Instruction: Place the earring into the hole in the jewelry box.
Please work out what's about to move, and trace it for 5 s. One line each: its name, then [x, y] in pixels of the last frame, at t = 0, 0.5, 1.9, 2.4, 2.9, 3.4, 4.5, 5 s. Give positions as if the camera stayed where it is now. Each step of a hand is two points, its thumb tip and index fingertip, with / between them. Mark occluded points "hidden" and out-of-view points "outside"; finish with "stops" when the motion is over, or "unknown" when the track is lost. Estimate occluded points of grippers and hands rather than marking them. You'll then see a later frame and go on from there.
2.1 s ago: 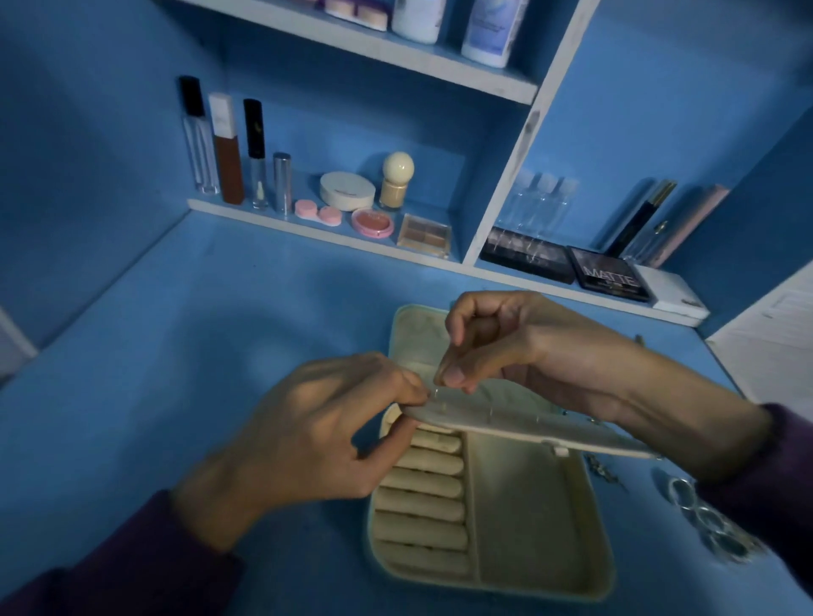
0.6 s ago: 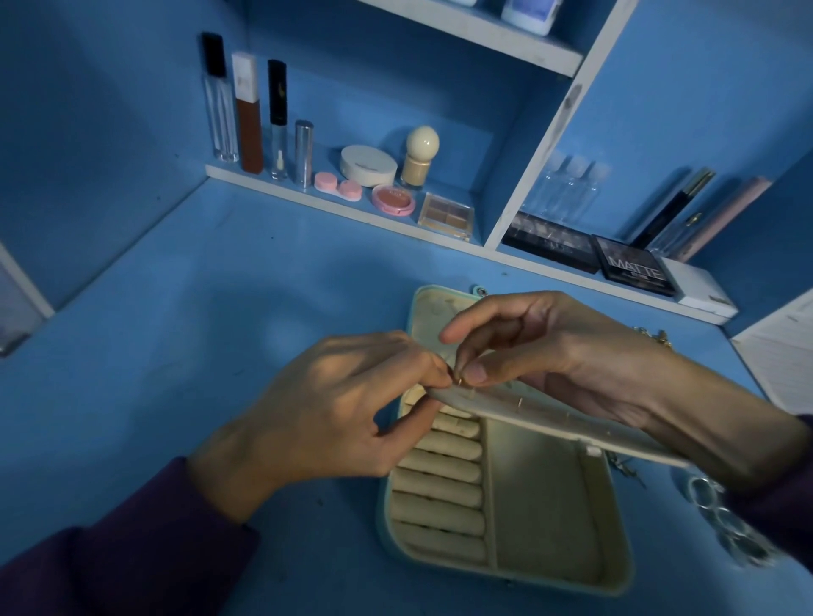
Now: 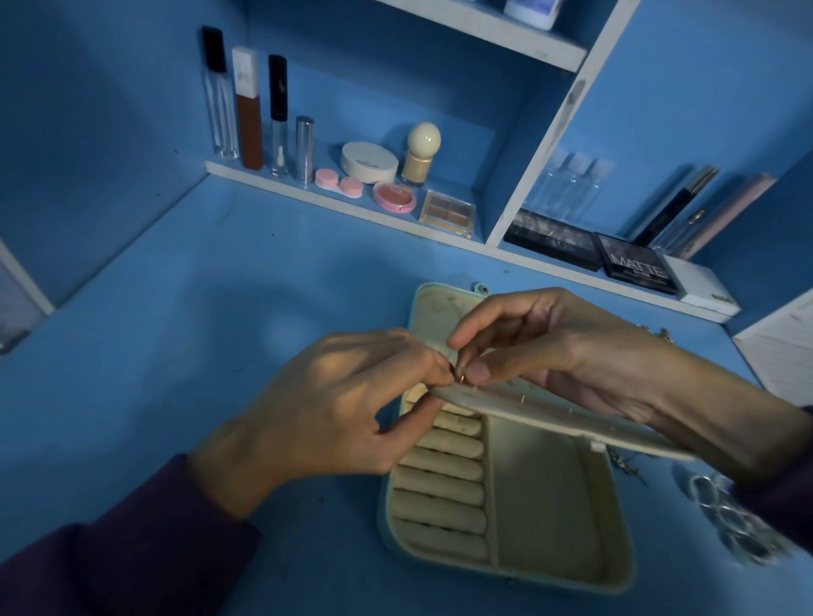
cream perforated earring panel: [550, 417] [550, 415] [553, 412] [553, 404] [533, 338] [507, 326] [491, 331] [491, 331]
left hand: [443, 380]/[441, 371] [444, 379]/[442, 369] [449, 375]/[445, 368] [448, 366]/[444, 359] [468, 317]/[465, 296] [428, 287]/[453, 270] [426, 297]/[458, 276] [429, 296]/[459, 274]
right hand: [481, 394]/[453, 362] [477, 391]/[452, 374] [464, 380]/[455, 385] [463, 367]/[457, 371] [633, 250]/[604, 287] [637, 282]/[586, 302] [610, 413]/[613, 419] [610, 367]/[597, 349]

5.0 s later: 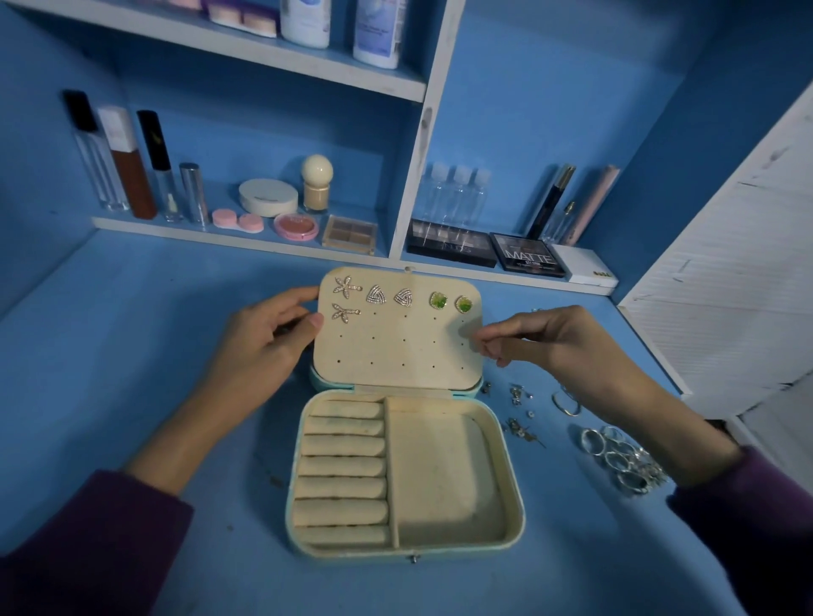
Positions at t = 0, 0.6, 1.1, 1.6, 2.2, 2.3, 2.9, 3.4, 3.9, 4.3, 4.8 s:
small gold pineapple earring: [475, 337] [403, 309] hidden hidden [352, 319] [349, 319] [349, 321] [383, 309] [377, 315] stops
left hand: [323, 314]/[341, 290] [323, 313]/[339, 288] [322, 311]/[338, 285] [330, 319]/[339, 297] [349, 329]/[353, 326] [345, 327]/[352, 328] [345, 327]/[354, 323] [343, 323]/[332, 271] [334, 321]/[326, 259] stops
right hand: [488, 349]/[473, 335] [406, 315]/[410, 322] [396, 301]/[396, 311] [380, 309]/[383, 319] [359, 322]/[361, 321] [351, 327]/[354, 322] [350, 329]/[342, 308] [386, 315]/[382, 296] [379, 319]/[378, 297] [376, 321]/[381, 300] [425, 305]/[411, 297]

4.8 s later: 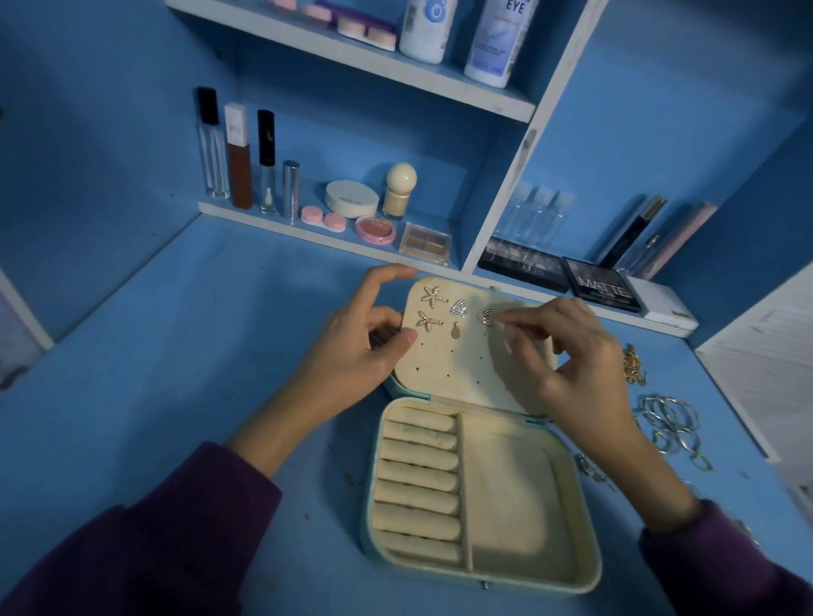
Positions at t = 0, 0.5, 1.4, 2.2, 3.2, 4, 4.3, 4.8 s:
right hand: [514, 327]/[499, 316] [591, 373]/[580, 371] [580, 373]/[565, 376] [572, 375]/[562, 374] [586, 368]/[572, 370] [576, 373]/[568, 371] [571, 375]/[568, 373] [576, 352]/[578, 353]

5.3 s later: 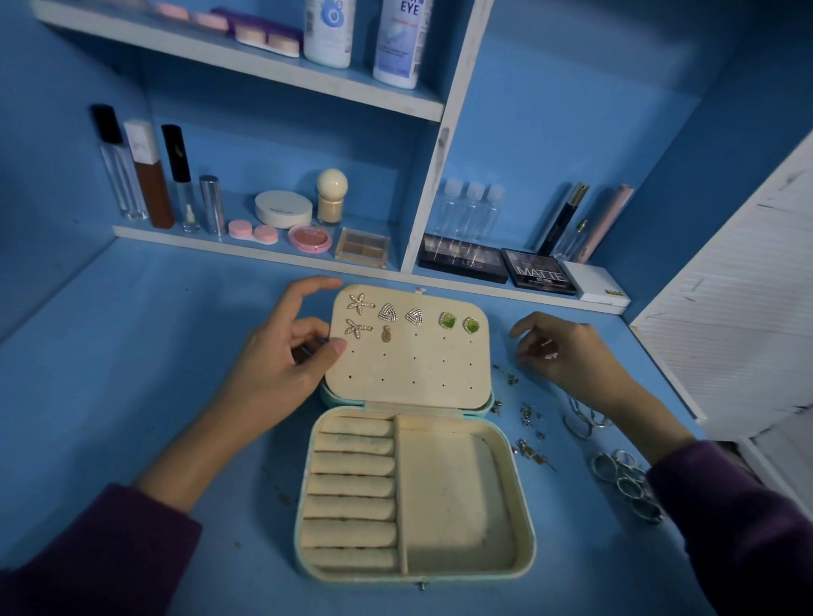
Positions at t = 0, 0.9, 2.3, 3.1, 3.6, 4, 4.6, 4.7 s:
cream perforated earring panel: [409, 348] [409, 348] [409, 348] [409, 348] [419, 345] [426, 352] [437, 428] [439, 432]
left hand: [346, 342]/[349, 283] [346, 342]/[349, 283] [346, 341]/[352, 284] [356, 341]/[346, 279] [396, 337]/[373, 296] [407, 346]/[379, 299] [376, 421]/[371, 401] [377, 422]/[368, 405]
right hand: [526, 359]/[512, 343] [534, 359]/[494, 326] [529, 361]/[516, 360] [520, 360]/[515, 361] [520, 360]/[517, 361] [516, 331]/[507, 329] [429, 384]/[416, 378] [414, 400]/[404, 394]

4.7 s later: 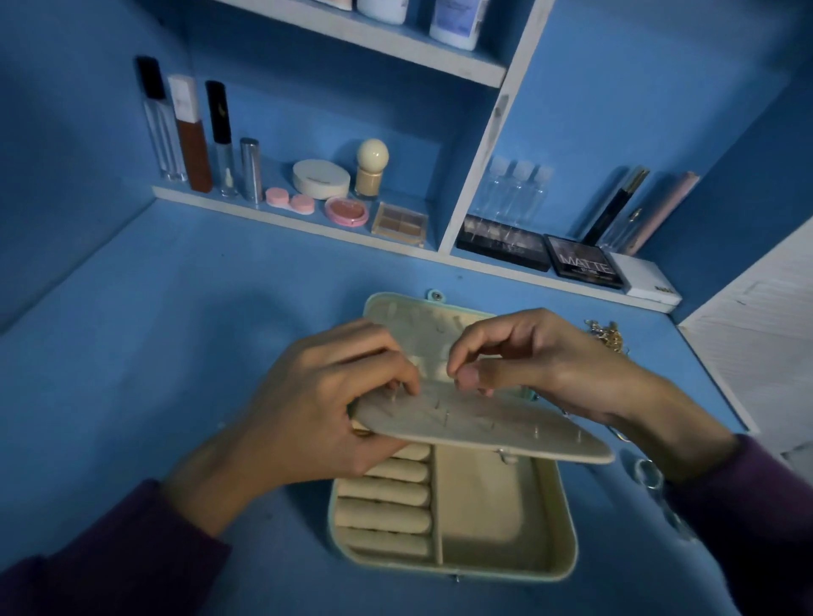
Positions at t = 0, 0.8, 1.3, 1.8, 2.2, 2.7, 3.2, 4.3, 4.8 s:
right hand: [457, 387]/[447, 380] [445, 398]/[430, 392] [446, 400]/[432, 391] [449, 401]/[437, 395] [460, 406]/[442, 399] [483, 401]/[443, 401] [458, 403]/[439, 398] [448, 407]/[434, 406] [441, 389]/[431, 392]

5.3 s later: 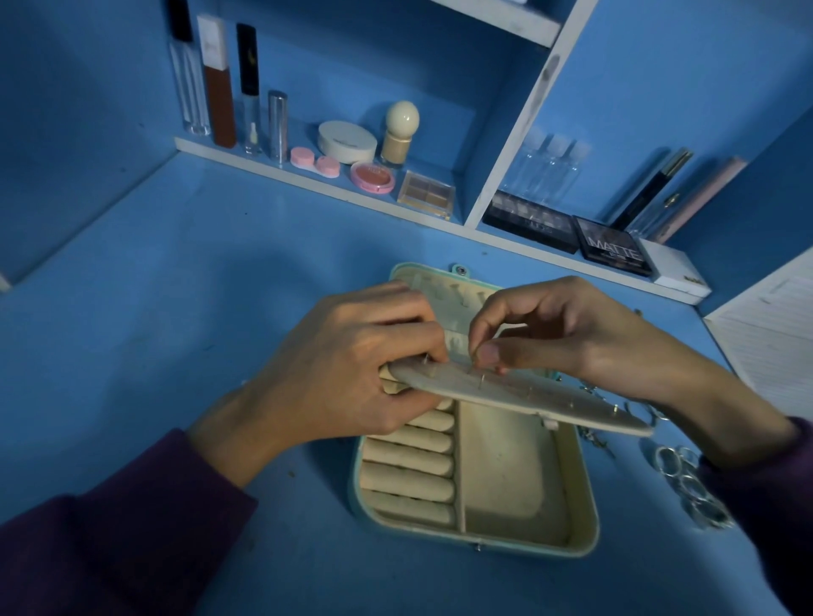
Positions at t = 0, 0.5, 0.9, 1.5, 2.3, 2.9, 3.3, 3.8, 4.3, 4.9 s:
cream perforated earring panel: [517, 392] [517, 392] [517, 396] [515, 399] [516, 349] [497, 300] stops
left hand: [437, 365]/[426, 360] [440, 363]/[426, 363] [440, 365]/[426, 361] [442, 368]/[426, 365] [476, 335]/[457, 310] [468, 277]/[443, 225] [461, 278]/[443, 226] [449, 280]/[445, 232] stops
right hand: [476, 363]/[468, 362] [472, 365]/[468, 366] [470, 367]/[456, 370] [474, 369]/[456, 372] [585, 258]/[540, 307] [612, 273]/[561, 304] [593, 358]/[586, 354] [606, 427]/[594, 424] [591, 439]/[594, 435] [594, 434]/[586, 428]

